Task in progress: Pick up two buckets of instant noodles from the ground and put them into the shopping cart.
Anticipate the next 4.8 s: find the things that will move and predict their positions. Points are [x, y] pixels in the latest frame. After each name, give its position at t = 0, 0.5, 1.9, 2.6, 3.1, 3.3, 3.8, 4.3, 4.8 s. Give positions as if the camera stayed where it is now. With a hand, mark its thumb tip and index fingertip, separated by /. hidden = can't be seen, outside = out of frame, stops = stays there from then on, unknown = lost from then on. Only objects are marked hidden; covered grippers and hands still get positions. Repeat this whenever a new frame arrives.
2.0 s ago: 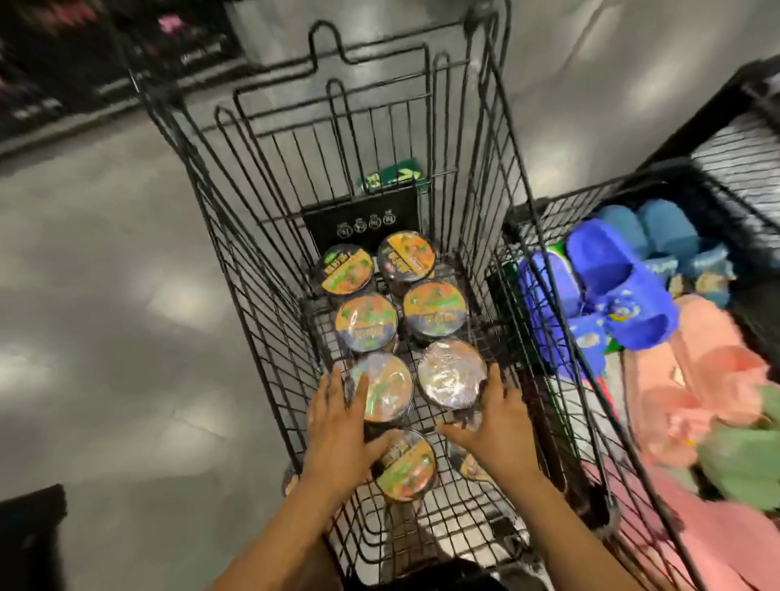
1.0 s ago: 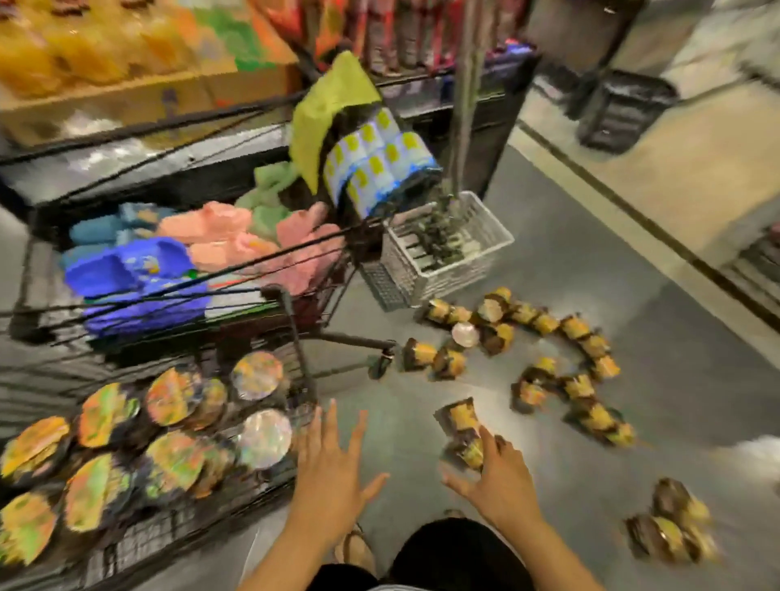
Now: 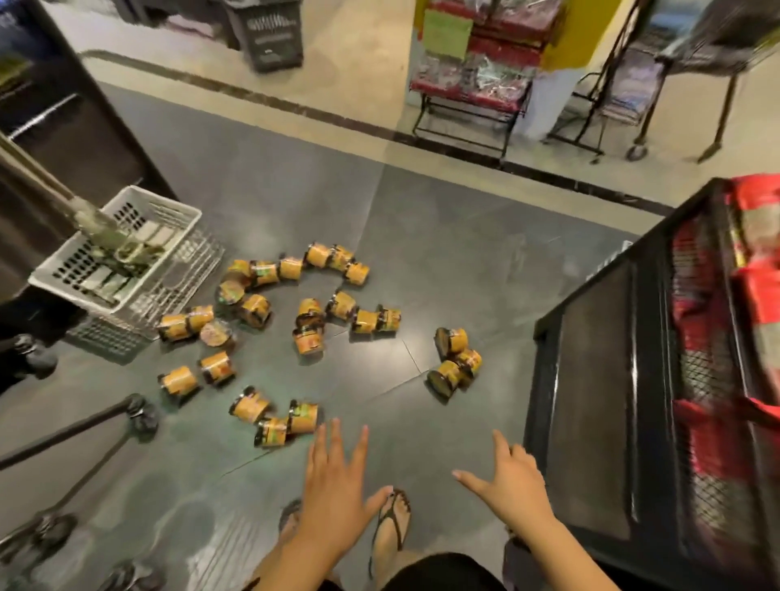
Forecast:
yellow instant noodle cup with black rim: [444, 379] [444, 379] [438, 369] [424, 368] [414, 346] [406, 318] [365, 259] [295, 513] outside
yellow instant noodle cup with black rim: [467, 363] [467, 363] [463, 356] [462, 361] [456, 348] [451, 314] [430, 243] [361, 349] [120, 548]
left hand: [394, 478]/[365, 415] [434, 395]/[412, 350] [451, 375]/[429, 344] [444, 375]/[428, 342] [433, 351]/[416, 321] [426, 326]/[407, 293] [395, 266]/[359, 228] [364, 473]/[264, 479] outside
right hand: [451, 463]/[497, 423] [490, 408]/[532, 399] [458, 363]/[475, 347] [448, 365]/[480, 350] [443, 355]/[471, 334] [438, 325]/[468, 296] [420, 261]/[443, 213] [377, 387]/[340, 308] outside/[63, 490]

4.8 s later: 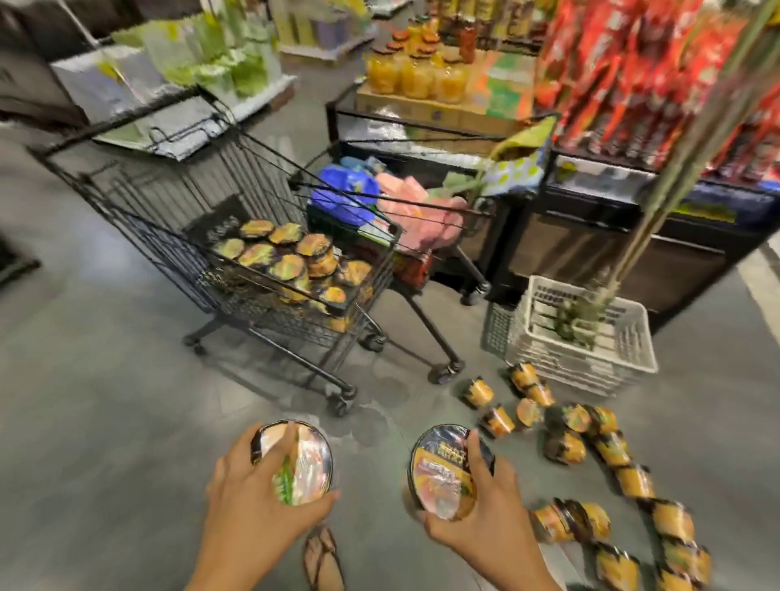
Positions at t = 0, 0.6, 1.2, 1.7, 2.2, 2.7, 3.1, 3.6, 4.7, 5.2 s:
yellow instant noodle cup with black rim: [292, 463] [195, 331] [285, 227] [325, 274] stops
yellow instant noodle cup with black rim: [448, 472] [330, 337] [340, 232] [345, 250] [349, 256] stops
yellow instant noodle cup with black rim: [615, 568] [615, 568] [615, 568] [615, 568] [615, 568] [615, 568] [615, 568] [615, 568] [615, 568] outside
left hand: [336, 505]/[301, 431] [227, 344]/[198, 305] [307, 218]/[278, 218] [344, 272]/[318, 259] [344, 273]/[322, 269] [332, 293]/[326, 291] [382, 330]/[380, 326] [492, 485]/[486, 455] [568, 548]/[572, 514] [567, 545]/[576, 509]
right hand: [423, 512]/[480, 418] [293, 352]/[355, 296] [326, 240]/[345, 204] [337, 251]/[348, 235] [341, 256]/[359, 229] [362, 298]/[406, 293] [425, 373]/[476, 396] [561, 546]/outside outside [579, 579]/[629, 588]

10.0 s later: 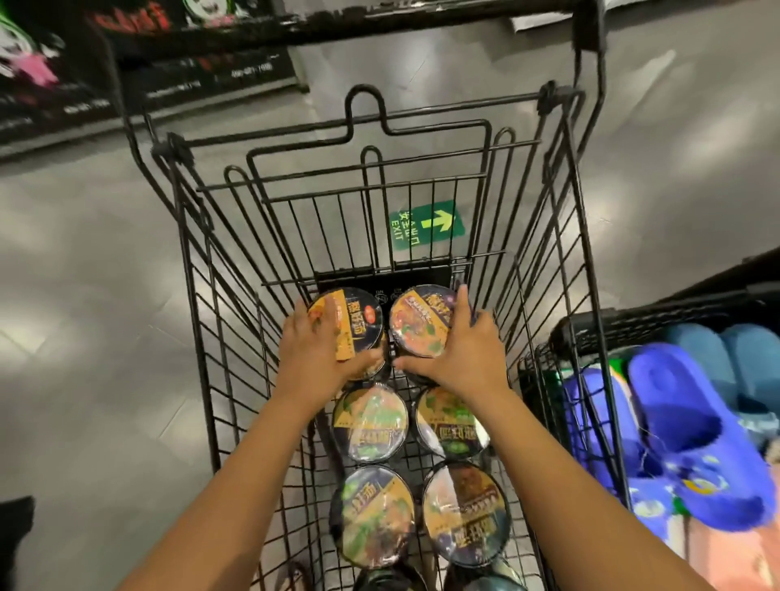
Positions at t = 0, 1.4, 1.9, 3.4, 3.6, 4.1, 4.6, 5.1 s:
left hand: [377, 347]/[323, 292] outside unknown
right hand: [394, 359]/[466, 284] outside unknown

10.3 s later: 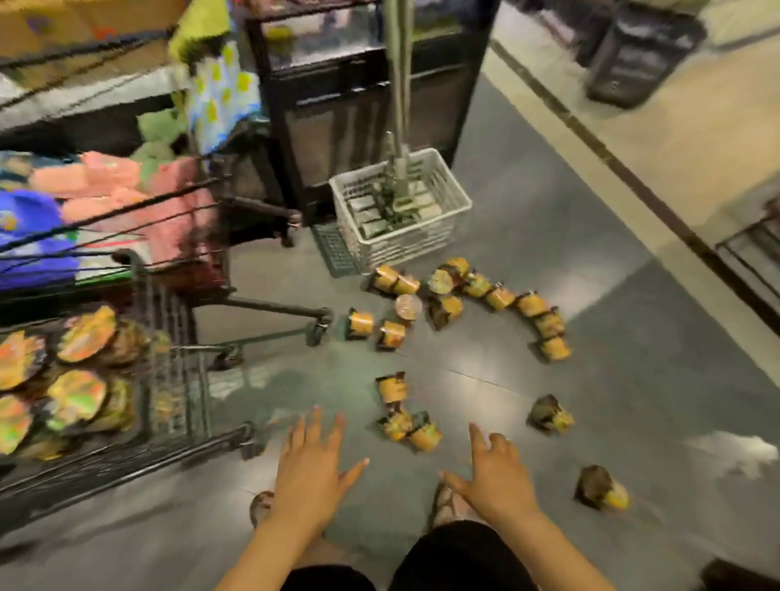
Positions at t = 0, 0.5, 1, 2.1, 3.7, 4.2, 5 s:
yellow and green instant noodle cup: [395, 423] [395, 423] [395, 423] [424, 405] [404, 370] [396, 383] [373, 424]
yellow and green instant noodle cup: [423, 431] [423, 431] [423, 431] [456, 424] [447, 373] [428, 402] [438, 385]
left hand: [369, 453]/[343, 406] [494, 452]/[470, 411] [424, 424]/[401, 398] [431, 422]/[426, 399] [423, 382]/[406, 357] unknown
right hand: [438, 464]/[472, 415] [546, 459]/[575, 434] [429, 439]/[442, 409] [449, 440]/[465, 407] [437, 390]/[460, 359] [417, 418]/[436, 389] [435, 414]/[447, 353]

